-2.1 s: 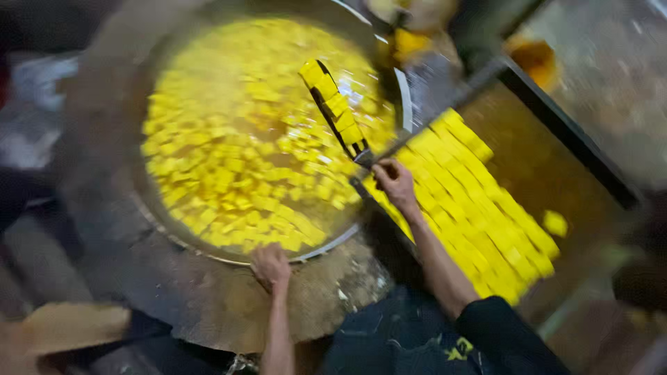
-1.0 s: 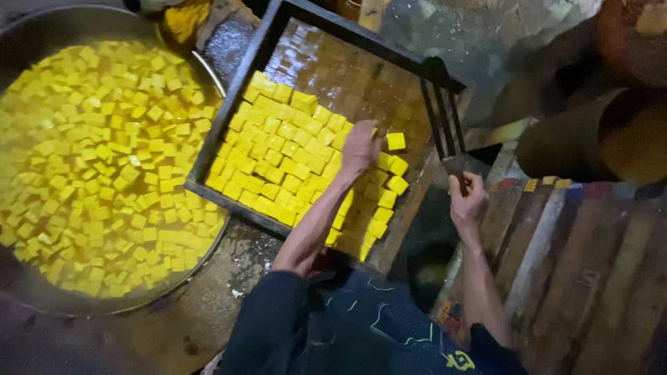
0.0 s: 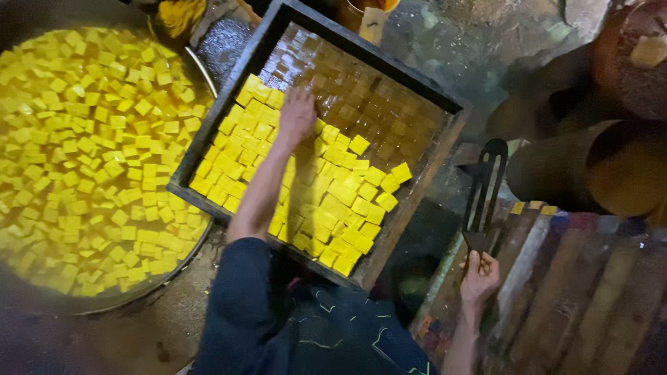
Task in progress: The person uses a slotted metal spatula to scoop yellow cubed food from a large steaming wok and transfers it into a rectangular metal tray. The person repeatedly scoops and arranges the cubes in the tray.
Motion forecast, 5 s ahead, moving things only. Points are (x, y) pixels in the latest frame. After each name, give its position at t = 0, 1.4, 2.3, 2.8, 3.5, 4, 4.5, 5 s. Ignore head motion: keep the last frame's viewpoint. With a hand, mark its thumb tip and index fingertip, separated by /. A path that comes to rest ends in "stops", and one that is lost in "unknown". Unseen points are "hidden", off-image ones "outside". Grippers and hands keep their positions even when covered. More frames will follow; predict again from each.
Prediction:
slotted metal spatula: (480, 208) (120, 210) (62, 183) (309, 172) (443, 165) (460, 198) (237, 178) (152, 205)
scoop of yellow tofu cubes: hidden hidden (20, 154) (265, 131) (376, 166) (382, 161) hidden hidden
left hand: (311, 110)/(310, 92) (129, 283)/(117, 283) (128, 283)/(125, 282) (130, 266)/(128, 266) (333, 180)/(329, 168) (401, 174)/(393, 154) (177, 254)/(160, 251) (130, 281)/(111, 285)
right hand: (474, 255)/(477, 254) (157, 219)/(175, 222) (96, 195)/(108, 193) (335, 199)/(342, 190) (466, 200)/(480, 194) (477, 237)/(483, 235) (269, 211)/(274, 214) (169, 214)/(187, 213)

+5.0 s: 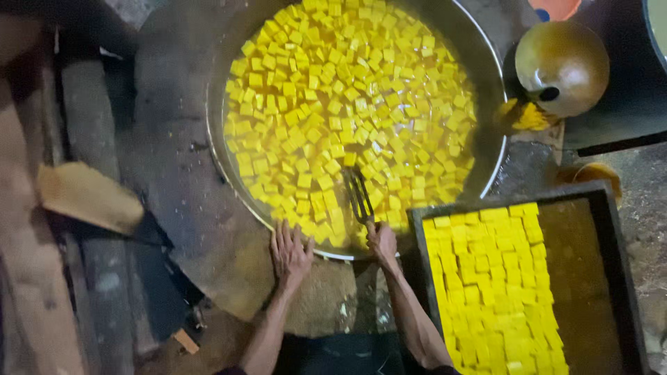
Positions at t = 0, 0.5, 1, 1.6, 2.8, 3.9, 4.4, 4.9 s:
slotted metal spatula: (361, 198) (345, 155) (355, 184) (363, 142) (556, 277) (354, 204) (342, 147) (345, 174)
scoop of yellow tofu cubes: hidden (346, 123) (357, 167) (361, 114) (534, 233) stops
left hand: (311, 238)/(295, 224) (308, 240)/(293, 226) (308, 239)/(294, 228) (308, 237)/(294, 224) (435, 284)/(436, 265) (324, 240)/(311, 226) (318, 237)/(305, 225) (320, 235)/(308, 225)
right hand: (368, 219)/(371, 227) (352, 185)/(353, 191) (361, 205)/(362, 213) (365, 168)/(369, 170) (541, 306)/(549, 312) (366, 229)/(367, 237) (344, 163)/(352, 167) (355, 199)/(356, 205)

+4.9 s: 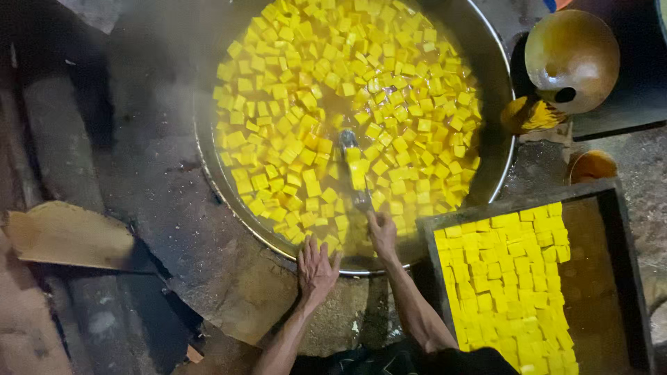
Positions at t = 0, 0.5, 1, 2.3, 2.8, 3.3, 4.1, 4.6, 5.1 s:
slotted metal spatula: (359, 185) (366, 143) (476, 201) (602, 373) outside (590, 362) (363, 212) (341, 158) (345, 176)
scoop of yellow tofu cubes: (356, 169) (357, 119) (455, 149) (549, 307) (549, 307) (549, 309) hidden hidden hidden
scoop of yellow tofu cubes: hidden hidden hidden hidden hidden hidden hidden (338, 139) (342, 154)
left hand: (339, 255)/(324, 245) (341, 255)/(327, 243) (336, 249)/(326, 237) (544, 279)/(557, 274) (547, 277)/(550, 275) (470, 304)/(480, 295) (318, 253)/(312, 241) stops
right hand: (371, 212)/(371, 217) (376, 167)/(378, 172) (482, 245)/(477, 244) outside outside outside (380, 245)/(380, 251) (348, 180)/(354, 187) (357, 199)/(360, 206)

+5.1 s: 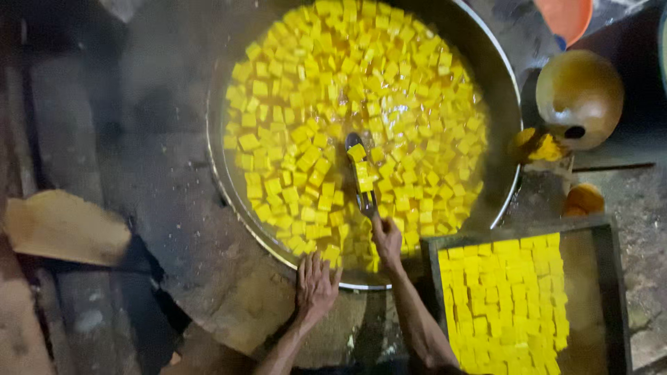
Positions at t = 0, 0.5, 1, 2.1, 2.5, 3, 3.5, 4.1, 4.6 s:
slotted metal spatula: (365, 193) (364, 184) (371, 177) outside outside outside outside (364, 209) (358, 196)
scoop of yellow tofu cubes: (362, 169) (353, 162) (359, 135) outside outside (532, 374) hidden hidden hidden
left hand: (339, 272)/(326, 261) (340, 273)/(327, 261) (336, 266)/(327, 256) (516, 364)/(523, 354) outside outside (440, 321)/(442, 304) (304, 247)/(290, 234) (302, 252)/(288, 240)
right hand: (375, 218)/(375, 225) (374, 198)/(381, 200) (389, 211)/(383, 215) outside outside outside outside (387, 253)/(378, 260) (367, 221)/(372, 228)

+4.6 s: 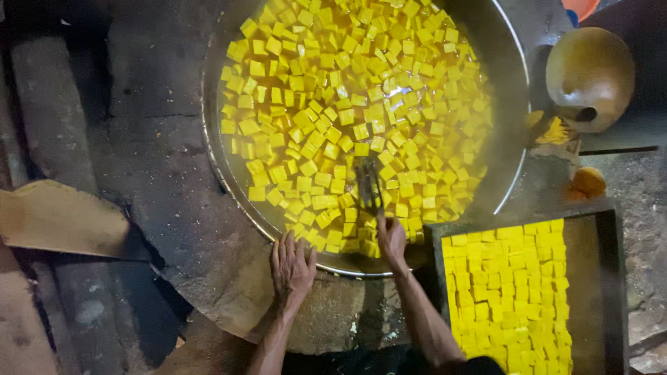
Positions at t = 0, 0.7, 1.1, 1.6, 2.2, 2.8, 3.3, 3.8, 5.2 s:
slotted metal spatula: (370, 190) (366, 190) (387, 194) (384, 133) (547, 261) (563, 292) (566, 266) (368, 206) (371, 176)
scoop of yellow tofu cubes: hidden (366, 154) (386, 172) (385, 95) (537, 204) (548, 255) stops
left hand: (315, 250)/(301, 238) (316, 253)/(303, 244) (317, 254)/(303, 243) (316, 256)/(302, 243) (430, 295)/(431, 277) (453, 322)/(456, 299) (426, 300)/(429, 280) (322, 243)/(306, 227) (329, 250)/(314, 239)
right hand: (379, 216)/(384, 223) (373, 215)/(372, 219) (390, 214)/(393, 221) (390, 160)/(386, 163) (539, 292)/(537, 291) (546, 319)/(556, 325) (529, 308)/(530, 306) (378, 228)/(381, 231) (380, 203)/(383, 206)

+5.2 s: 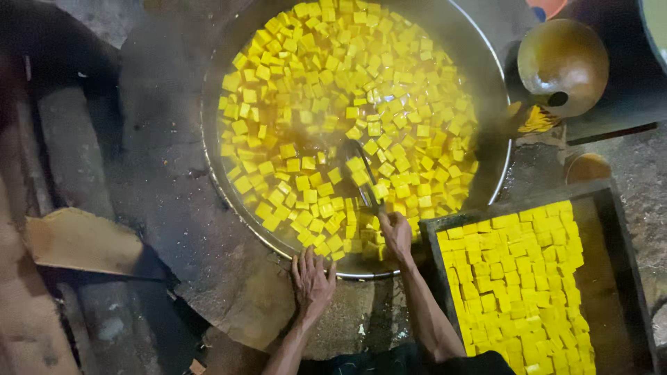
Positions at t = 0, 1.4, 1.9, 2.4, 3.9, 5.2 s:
slotted metal spatula: (368, 187) (530, 255) (595, 358) (588, 362) (365, 179) (524, 258)
scoop of yellow tofu cubes: (357, 171) (540, 210) (594, 319) (571, 326) hidden hidden
scoop of yellow tofu cubes: hidden hidden hidden hidden (360, 151) (532, 211)
left hand: (334, 262)/(319, 253) (381, 263)/(372, 250) (481, 342)/(480, 317) (477, 342)/(476, 320) (334, 254)/(320, 241) (337, 244)/(328, 238)
right hand: (379, 212)/(384, 215) (532, 292)/(525, 291) outside outside (377, 209)/(379, 213) (528, 294)/(526, 291)

